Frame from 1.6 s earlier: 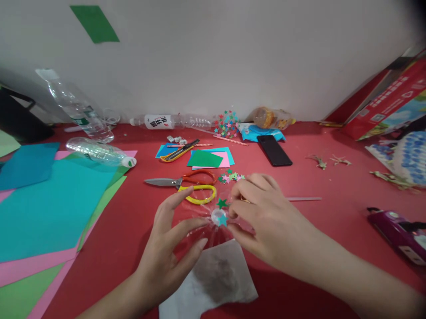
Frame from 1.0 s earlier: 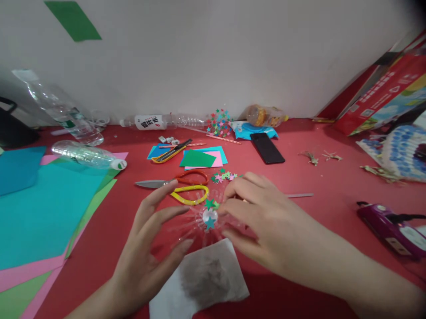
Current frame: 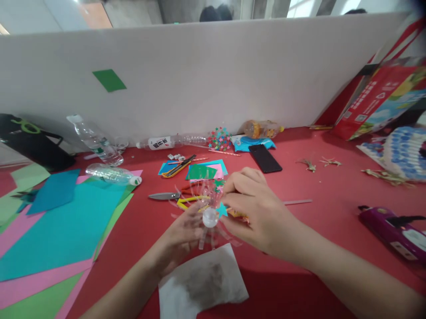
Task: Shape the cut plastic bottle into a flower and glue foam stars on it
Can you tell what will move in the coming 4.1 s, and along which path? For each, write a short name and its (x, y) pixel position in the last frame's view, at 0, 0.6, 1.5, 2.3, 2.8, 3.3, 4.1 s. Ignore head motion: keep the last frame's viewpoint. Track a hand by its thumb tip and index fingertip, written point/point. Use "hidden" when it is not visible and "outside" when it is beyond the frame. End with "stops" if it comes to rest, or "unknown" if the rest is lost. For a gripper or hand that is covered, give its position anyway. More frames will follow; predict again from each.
clear cut plastic bottle flower with foam stars: (210, 217) (198, 213) (195, 218) stops
left hand: (206, 232)/(210, 203) (198, 217)/(191, 202) (201, 225)/(192, 210) (199, 225)/(193, 215) (204, 228)/(200, 209) (200, 226)/(195, 208) (200, 223)/(194, 208)
right hand: (222, 209)/(233, 221) (218, 213)/(211, 212) (208, 221)/(204, 224) (209, 221)/(205, 227) (207, 219)/(210, 231) (207, 220)/(209, 228) (207, 227)/(204, 227)

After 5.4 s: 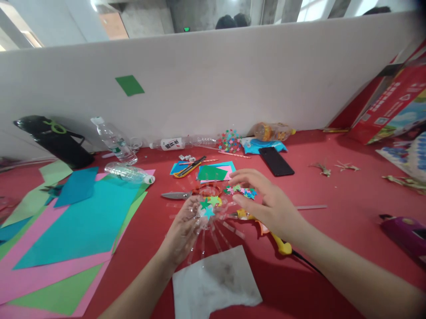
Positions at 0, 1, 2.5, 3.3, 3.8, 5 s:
left hand: (208, 217)/(202, 202) (208, 212)/(202, 199) (215, 221)/(207, 207) (214, 224)/(207, 206) (214, 223)/(208, 206) (214, 220)/(208, 205)
right hand: (236, 195)/(230, 188) (243, 194)/(236, 196) (236, 213)/(226, 209) (230, 218)/(223, 216) (233, 221)/(222, 214) (234, 217)/(224, 212)

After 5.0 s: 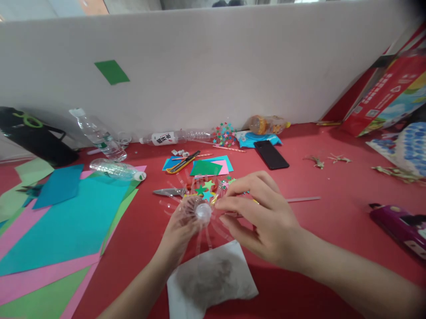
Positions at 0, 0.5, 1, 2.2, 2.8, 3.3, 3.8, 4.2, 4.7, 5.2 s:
clear cut plastic bottle flower with foam stars: (203, 213) (203, 212) (201, 212) (199, 212) (196, 208) (196, 208) (201, 213) (200, 213) (197, 210) (196, 209)
right hand: (228, 213)/(218, 208) (225, 213)/(219, 208) (216, 218)/(215, 220) (214, 220)/(213, 222) (253, 194)/(247, 200) (220, 224)/(218, 227) (227, 217)/(223, 226) (223, 223)/(222, 221) (237, 201)/(233, 204) (237, 197)/(230, 200)

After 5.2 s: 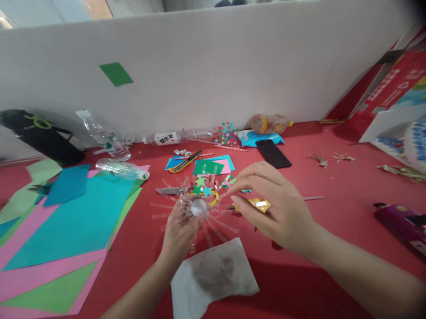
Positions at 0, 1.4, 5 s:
right hand: (238, 195)/(231, 197) (225, 216)/(218, 210) (239, 203)/(233, 212)

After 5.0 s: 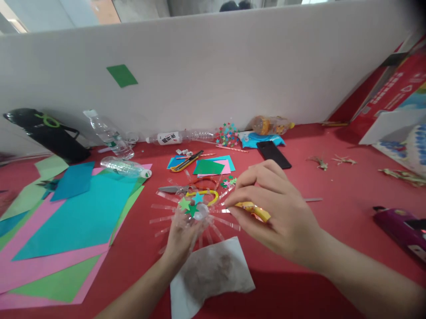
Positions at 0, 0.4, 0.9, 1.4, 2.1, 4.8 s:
right hand: (236, 201)/(229, 209) (237, 201)/(230, 207) (232, 215)/(223, 219) (231, 215)/(224, 220) (230, 213)/(219, 211) (217, 222)/(213, 227)

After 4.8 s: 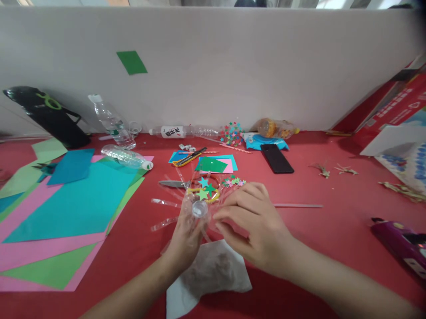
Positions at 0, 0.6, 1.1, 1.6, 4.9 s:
right hand: (222, 219)/(218, 224) (217, 220)/(212, 221) (213, 217)/(213, 227) (217, 215)/(217, 216) (242, 199)/(237, 200)

